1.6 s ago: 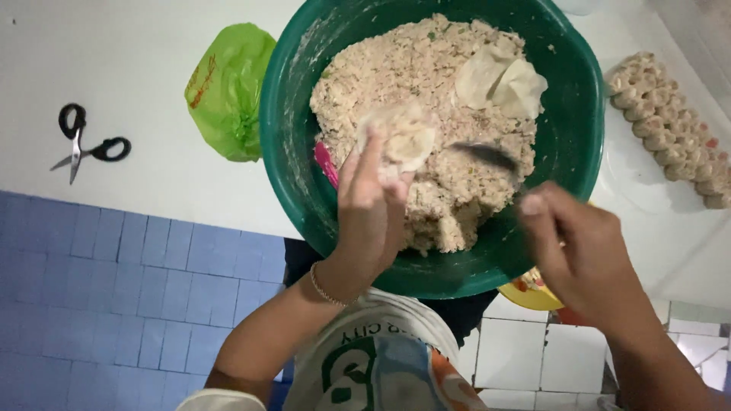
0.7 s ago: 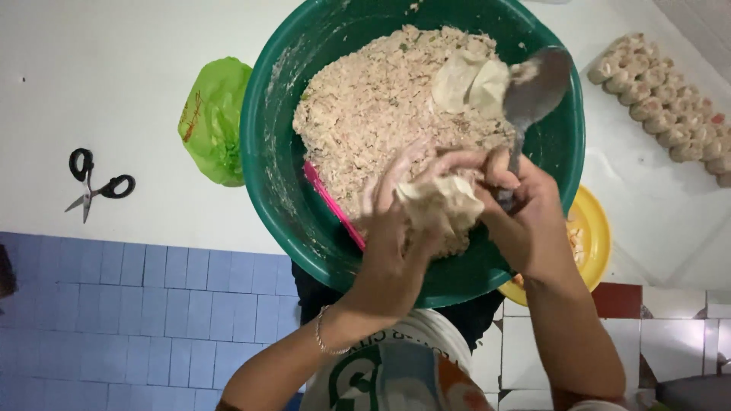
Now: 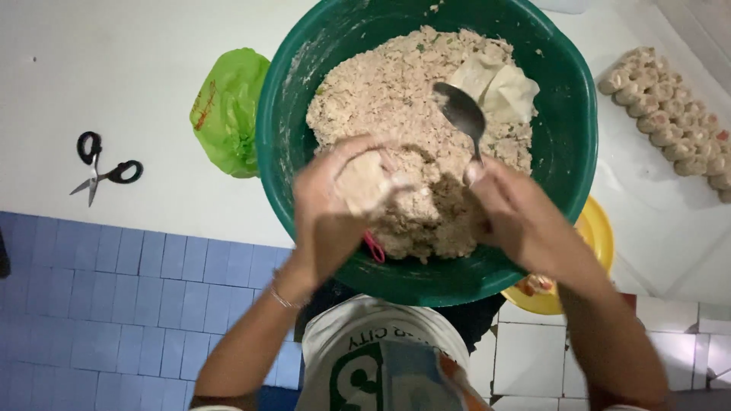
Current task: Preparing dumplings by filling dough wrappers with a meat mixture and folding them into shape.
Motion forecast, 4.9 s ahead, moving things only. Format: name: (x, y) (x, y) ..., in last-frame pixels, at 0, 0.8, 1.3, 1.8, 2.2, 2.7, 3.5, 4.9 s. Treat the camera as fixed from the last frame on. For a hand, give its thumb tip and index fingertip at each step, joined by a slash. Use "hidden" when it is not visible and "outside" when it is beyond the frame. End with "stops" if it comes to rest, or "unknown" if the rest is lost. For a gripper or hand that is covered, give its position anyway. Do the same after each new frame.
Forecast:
metal spoon: (473, 130) (433, 141) (433, 164) (444, 155) (438, 155) (413, 188) (421, 132) (469, 150)
dumpling wrapper with filling: (365, 183) (335, 158) (377, 167) (386, 143) (386, 148) (370, 166) hidden (399, 141)
left hand: (408, 187)/(380, 143) (382, 182)/(361, 159) (423, 178)/(417, 153) (396, 167)/(407, 131) (370, 166)/(402, 132) (368, 159)/(387, 158) (346, 111)/(356, 115) (408, 113)/(422, 119)
right hand: (465, 183)/(469, 210) (472, 170)/(483, 169) (459, 181)/(476, 198) (467, 177)/(491, 201) (454, 183)/(473, 196) (442, 200)/(456, 228) (435, 155)/(456, 169) (488, 175)/(501, 206)

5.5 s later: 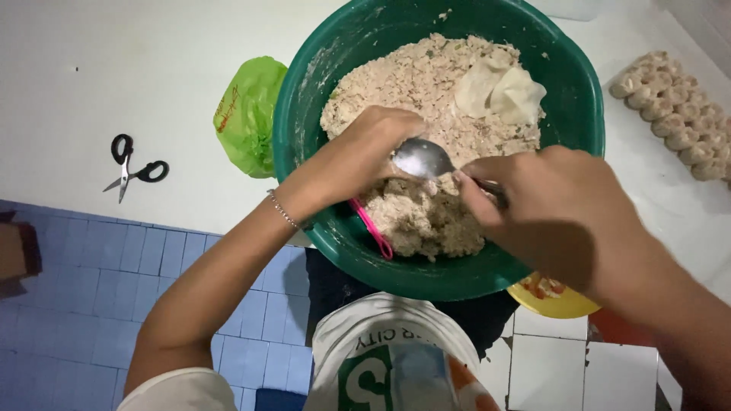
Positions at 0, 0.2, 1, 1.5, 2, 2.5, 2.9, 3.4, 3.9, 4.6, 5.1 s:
metal spoon: (443, 168) (466, 142) (473, 145) (442, 163) (463, 170) (509, 143) (453, 180) (468, 169) (441, 168) (437, 145) (428, 139)
dumpling wrapper with filling: (402, 137) (402, 138) (404, 133) (393, 148) (382, 109) (389, 122) (388, 172) (399, 146) (399, 146) (398, 147) (434, 151)
left hand: (425, 169)/(419, 158) (412, 160)/(422, 131) (408, 158)/(427, 129) (433, 166)/(434, 150) (429, 143)/(406, 106) (421, 144)/(412, 106) (436, 197)/(435, 154) (420, 163)/(429, 139) (424, 165)/(427, 146) (440, 174)/(436, 139) (425, 147)/(433, 70)
right hand: (469, 182)/(492, 221) (485, 163)/(502, 201) (492, 161)/(509, 192) (473, 171)/(487, 198) (492, 185)/(471, 203) (533, 168)/(515, 185) (487, 184)/(499, 207) (498, 189)/(501, 197) (477, 180)/(490, 202) (461, 161)/(472, 135) (415, 179)/(429, 136)

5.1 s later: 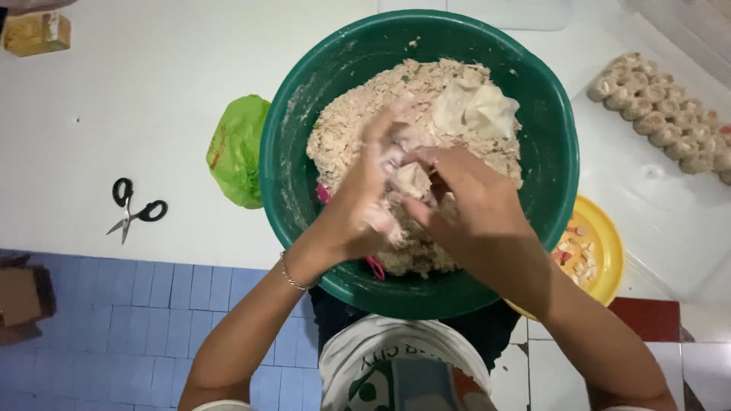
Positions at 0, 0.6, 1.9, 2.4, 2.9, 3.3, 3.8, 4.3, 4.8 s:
metal spoon: (413, 159) (398, 152) stops
dumpling wrapper with filling: (411, 180) (422, 201) (320, 206) (437, 246) (486, 242) (487, 235) (481, 205) (481, 213) (443, 192)
small diced topping piece: hidden hidden hidden (627, 264) (525, 250) (492, 229) hidden hidden hidden
left hand: (396, 184)/(402, 105) (440, 265)/(431, 167) (357, 216)/(344, 199) (474, 260)/(464, 246) (519, 293)/(515, 259) (477, 230)/(481, 247) (479, 214)/(479, 215) (490, 234)/(484, 224) (479, 218)/(492, 179)
right hand: (398, 206)/(407, 165) (430, 231)/(433, 184) (586, 236)/(585, 237) (619, 262)/(660, 235) (545, 262)/(539, 239) (490, 262)/(504, 234) (479, 261)/(495, 222) (463, 271)/(484, 226) (493, 253)/(509, 229)

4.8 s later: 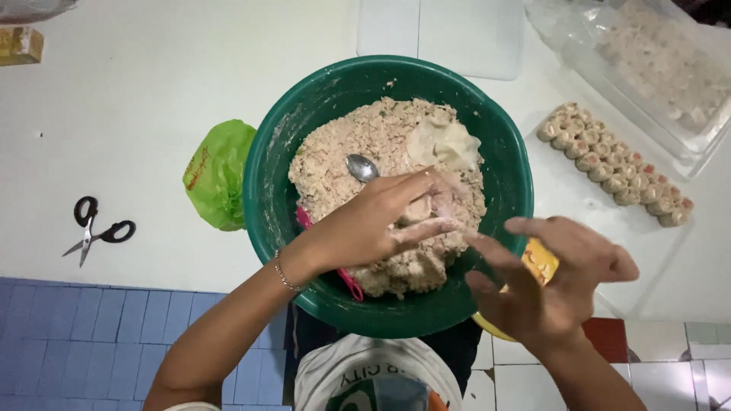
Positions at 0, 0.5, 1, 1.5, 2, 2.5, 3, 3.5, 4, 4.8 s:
dumpling wrapper with filling: (418, 209) (413, 231) (408, 230) (407, 200) (404, 215) (570, 232) (642, 209) (640, 204) stops
left hand: (450, 231)/(460, 198) (421, 239)/(442, 228) (423, 228)/(451, 226) (414, 209)/(428, 201) (354, 154)/(437, 144) (374, 207)/(389, 183) (340, 203)/(340, 200) (327, 213)/(332, 206) (375, 204)/(367, 189) (471, 153)/(471, 154)
right hand: (462, 263)/(475, 241) (418, 260)/(433, 241) (401, 272)/(430, 241) (427, 238)/(452, 210) (409, 236)/(407, 199) (560, 246)/(574, 218) (639, 218)/(656, 203) (645, 217)/(664, 199) (412, 200)/(412, 189) (404, 190)/(399, 195)

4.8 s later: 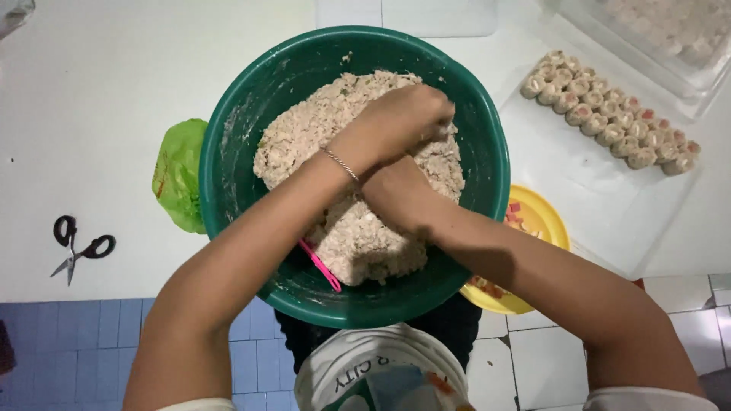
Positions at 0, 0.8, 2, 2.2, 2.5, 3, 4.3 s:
metal spoon: hidden (372, 146) (359, 107) (361, 135) (369, 145) (339, 116) (384, 163)
round dumpling wrapper: hidden (250, 104) (261, 110) (258, 108) (264, 102) (257, 103) (307, 170)
left hand: (437, 127)/(436, 129) (216, 59)/(280, 80) (239, 97)/(258, 90) (246, 96)/(267, 96) (241, 91)/(266, 80) (237, 90)/(256, 75) (269, 147)/(298, 134)
right hand: (374, 174)/(370, 181) (367, 158)/(384, 154) (376, 130)/(372, 120) (382, 159)/(361, 134) (370, 149)/(381, 169) (350, 122)/(363, 145) (389, 201)/(384, 203)

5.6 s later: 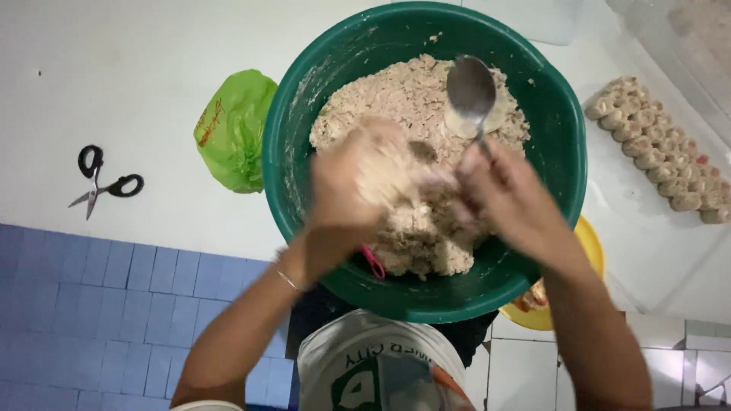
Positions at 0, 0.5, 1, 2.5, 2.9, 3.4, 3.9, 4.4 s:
metal spoon: (477, 118) (406, 98) (458, 159) (440, 189) (452, 180) (468, 168) (456, 174) (476, 187)
round dumpling wrapper: (384, 174) (340, 140) (360, 139) hidden hidden (413, 158) (403, 165) (380, 142)
left hand: (412, 180)/(409, 154) (382, 156)/(344, 142) (383, 154)/(374, 131) (441, 207)/(432, 185) (446, 197)/(435, 172) (444, 197)/(442, 148) (435, 189)/(442, 162) (407, 175)/(398, 143)
right hand: (462, 175)/(456, 181) (438, 132)/(433, 131) (481, 172)/(471, 208) (476, 206)/(485, 225) (482, 198)/(502, 227) (491, 186)/(512, 218) (481, 192)/(499, 214) (492, 205)/(491, 235)

